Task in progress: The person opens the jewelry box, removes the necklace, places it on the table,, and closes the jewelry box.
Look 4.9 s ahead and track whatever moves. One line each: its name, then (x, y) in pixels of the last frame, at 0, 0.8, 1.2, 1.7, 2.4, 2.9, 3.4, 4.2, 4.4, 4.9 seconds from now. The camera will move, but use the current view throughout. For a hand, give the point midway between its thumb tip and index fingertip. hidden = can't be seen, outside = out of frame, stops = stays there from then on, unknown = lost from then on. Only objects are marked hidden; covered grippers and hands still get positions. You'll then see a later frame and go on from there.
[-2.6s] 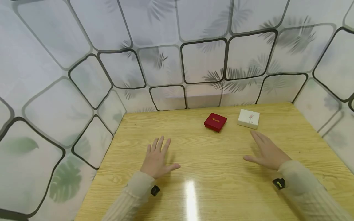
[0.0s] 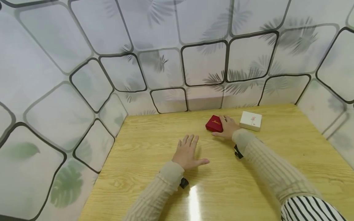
red jewelry box lid with gold lettering: (215, 123) (215, 125) (214, 131) (213, 135) (211, 143) (209, 148) (207, 153) (206, 156) stops
red jewelry box base: (214, 127) (214, 130) (213, 135) (212, 140) (211, 148) (208, 153) (207, 159) (204, 162) stops
left hand: (203, 147) (195, 140) (193, 141) (194, 142) (196, 148) (198, 151) (201, 155) stops
right hand: (216, 124) (216, 127) (215, 132) (214, 137) (212, 144) (210, 149) (208, 154) (205, 158) stops

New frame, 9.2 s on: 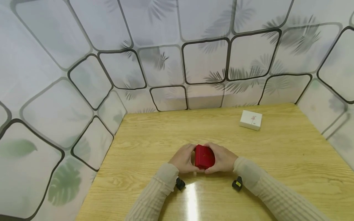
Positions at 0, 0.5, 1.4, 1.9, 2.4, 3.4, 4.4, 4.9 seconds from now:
red jewelry box lid with gold lettering: (205, 156) (205, 157) (206, 154) (206, 154) (211, 151) (239, 142) (268, 144) (269, 147)
left hand: (202, 158) (203, 159) (201, 159) (201, 156) (198, 156) (195, 160) unknown
right hand: (202, 159) (203, 160) (204, 157) (204, 157) (209, 152) (237, 143) (268, 145) (269, 148)

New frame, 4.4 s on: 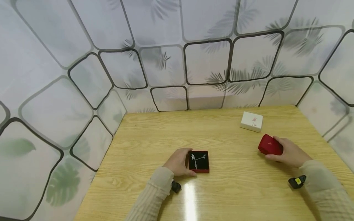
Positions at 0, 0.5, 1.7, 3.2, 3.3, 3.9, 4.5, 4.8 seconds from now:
red jewelry box lid with gold lettering: (270, 146) (271, 149) (273, 153) stops
right hand: (269, 147) (270, 150) (243, 142) (202, 155) (201, 156) (199, 158) (199, 160) (199, 161)

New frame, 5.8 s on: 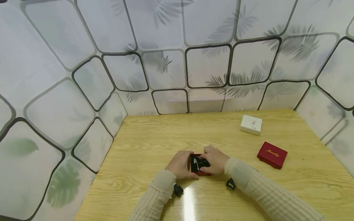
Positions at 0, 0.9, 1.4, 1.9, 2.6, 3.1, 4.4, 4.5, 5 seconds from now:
black foam insert: (200, 163) (200, 164) (201, 163) (201, 163) (202, 163) (203, 163) (204, 157) (204, 156) (203, 151)
silver pendant necklace: (197, 163) (197, 162) (197, 162) (197, 162) (198, 162) (198, 162) (199, 156) (200, 155) (200, 150)
left hand: (196, 164) (196, 164) (196, 164) (197, 164) (195, 159) (194, 159) (197, 158) (197, 157) (197, 153)
right hand: (200, 164) (199, 163) (199, 162) (199, 159) (200, 157) (200, 156) (201, 149) (201, 148) (203, 144)

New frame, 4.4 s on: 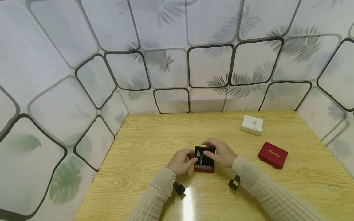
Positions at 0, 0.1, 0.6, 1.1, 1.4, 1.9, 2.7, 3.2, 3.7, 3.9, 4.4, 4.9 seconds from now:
black foam insert: (205, 157) (205, 155) (204, 150) (203, 147) (204, 148) (204, 148) (204, 150) (206, 150) (207, 151) (207, 151) (207, 154) (208, 154)
silver pendant necklace: (200, 155) (201, 154) (201, 150) (200, 147) (201, 147) (203, 146) (205, 147) (205, 146) (206, 145) (207, 145) stops
left hand: (198, 157) (198, 156) (198, 152) (199, 149) (200, 150) (200, 150) (201, 150) stops
right hand: (202, 148) (203, 147) (204, 143) (202, 149) (202, 149) (204, 146) (206, 146) (206, 146) (207, 145) (208, 144) (209, 142) (210, 141)

